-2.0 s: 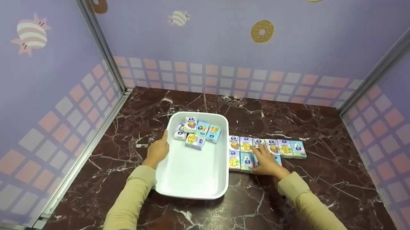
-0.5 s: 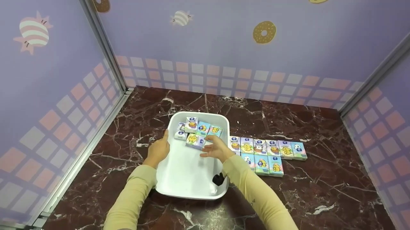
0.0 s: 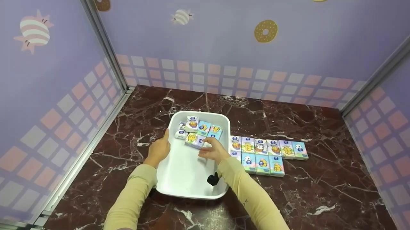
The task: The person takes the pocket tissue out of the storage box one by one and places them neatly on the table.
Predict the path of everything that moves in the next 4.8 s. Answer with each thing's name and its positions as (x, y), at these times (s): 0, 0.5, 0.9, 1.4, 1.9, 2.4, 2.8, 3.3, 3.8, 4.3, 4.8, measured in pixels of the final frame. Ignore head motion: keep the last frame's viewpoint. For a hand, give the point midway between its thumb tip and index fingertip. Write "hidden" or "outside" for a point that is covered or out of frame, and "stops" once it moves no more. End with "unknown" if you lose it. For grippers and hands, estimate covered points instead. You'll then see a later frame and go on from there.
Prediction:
purple pocket tissue pack: (195, 140) (194, 139) (193, 139) (193, 139) (197, 140) (202, 141) (206, 134) (217, 133) (234, 138) (252, 142) (273, 149)
right hand: (203, 138) (203, 137) (202, 135) (195, 136) (200, 139) (207, 135) (210, 127) (219, 124) (235, 128) (252, 132) (272, 140)

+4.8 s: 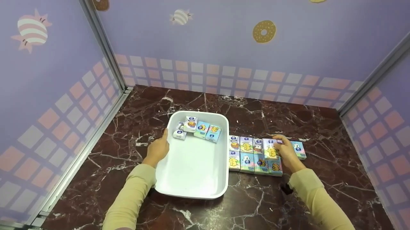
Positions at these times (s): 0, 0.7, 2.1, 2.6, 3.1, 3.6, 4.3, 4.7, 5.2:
purple pocket tissue pack: (271, 149) (289, 159) (290, 166) stops
right hand: (270, 139) (291, 148) (290, 154) (288, 154) (284, 146) (265, 133) (226, 127) (216, 130) (212, 133)

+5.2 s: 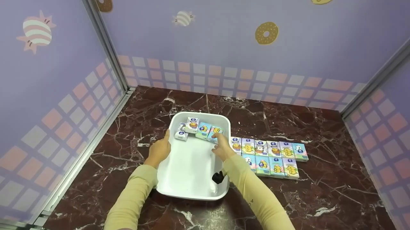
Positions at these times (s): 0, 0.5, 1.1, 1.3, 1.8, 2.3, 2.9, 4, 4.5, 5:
right hand: (214, 134) (213, 136) (214, 133) (212, 131) (214, 130) (214, 129) (215, 128) (213, 130) (216, 126) (224, 123)

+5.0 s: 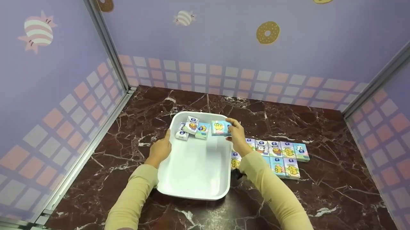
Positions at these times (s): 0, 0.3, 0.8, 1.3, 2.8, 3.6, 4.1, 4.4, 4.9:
blue pocket tissue pack: (221, 128) (227, 133) (239, 140) (260, 143) (307, 165) (306, 169) stops
right hand: (225, 123) (229, 125) (242, 129) (260, 132) (307, 152) (306, 158) (303, 160) (305, 154) (296, 141)

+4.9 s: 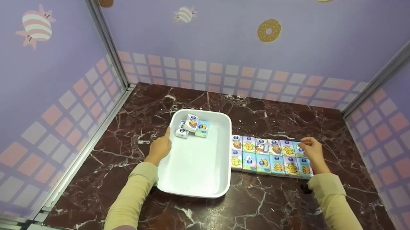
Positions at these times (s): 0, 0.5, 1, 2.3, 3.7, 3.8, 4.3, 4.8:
white plastic storage box: (195, 153) (195, 154) (195, 154) (195, 162) stops
right hand: (296, 140) (271, 139) (235, 150) (228, 168) (220, 147) (217, 142) (210, 127) (210, 132)

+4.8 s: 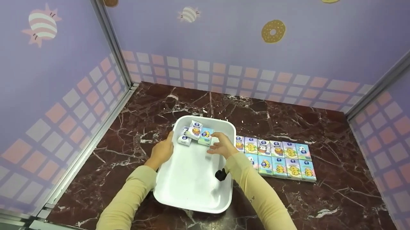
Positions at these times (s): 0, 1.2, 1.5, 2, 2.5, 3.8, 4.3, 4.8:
blue-green pocket tissue pack: (206, 137) (202, 132) (201, 132) (200, 132) (201, 135) (227, 130) (249, 140) (265, 143)
right hand: (212, 133) (209, 131) (206, 130) (200, 131) (201, 133) (227, 129) (248, 139) (268, 140)

